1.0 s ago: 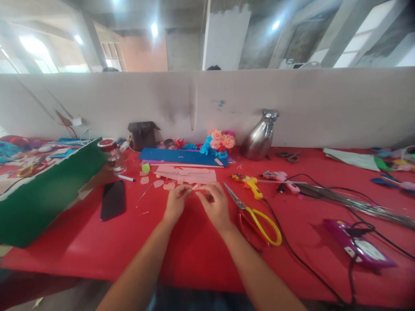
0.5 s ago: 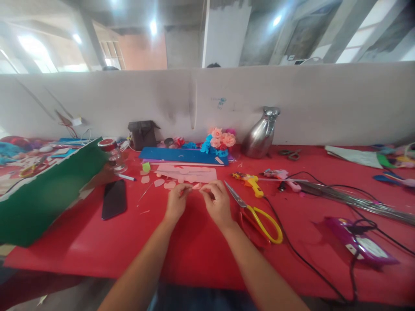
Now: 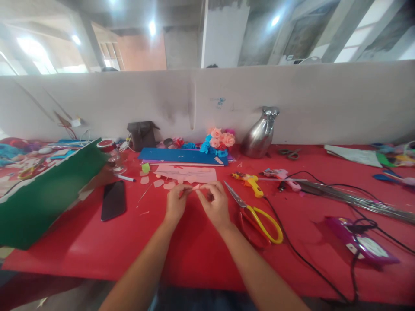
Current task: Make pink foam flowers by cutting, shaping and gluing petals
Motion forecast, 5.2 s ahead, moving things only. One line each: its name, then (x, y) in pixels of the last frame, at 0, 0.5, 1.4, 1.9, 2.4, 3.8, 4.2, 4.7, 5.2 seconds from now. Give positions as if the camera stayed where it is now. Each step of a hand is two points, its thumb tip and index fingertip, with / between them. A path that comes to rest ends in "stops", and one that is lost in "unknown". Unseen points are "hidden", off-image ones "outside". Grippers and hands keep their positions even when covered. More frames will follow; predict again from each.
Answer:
small rolled pink foam bud: (195, 187) (194, 186) (189, 185) (158, 163) (154, 172) (185, 173) (189, 178) (181, 179) (187, 185)
pink foam petal: (169, 186) (169, 186) (169, 186) (169, 186) (169, 186) (175, 185) (173, 182) (191, 188) (198, 182)
left hand: (190, 189)/(193, 189) (192, 188)/(194, 187) (191, 187)/(191, 187) (162, 167)/(161, 170) (160, 172)/(161, 178) (179, 186)/(178, 187) (184, 182)/(181, 187) (195, 186)/(195, 181) unknown
right hand: (200, 190)/(200, 189) (207, 187)/(206, 187) (206, 191)/(206, 198) (205, 185)/(200, 180) (197, 179)/(192, 176) (189, 174)/(188, 175) (186, 184)/(187, 181) (191, 186)/(191, 186) (200, 186)/(198, 180)

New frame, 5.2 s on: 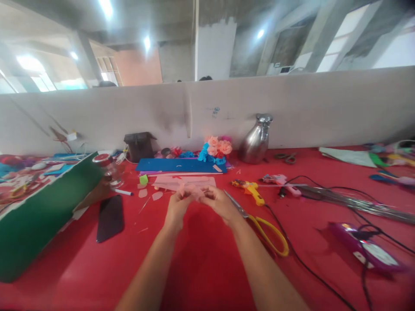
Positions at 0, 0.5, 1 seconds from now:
small rolled pink foam bud: (185, 198) (191, 203) (194, 200)
pink foam petal: (196, 194) (202, 216) (200, 217)
right hand: (198, 199)/(197, 192) (253, 198)/(255, 196) (240, 204)/(238, 198)

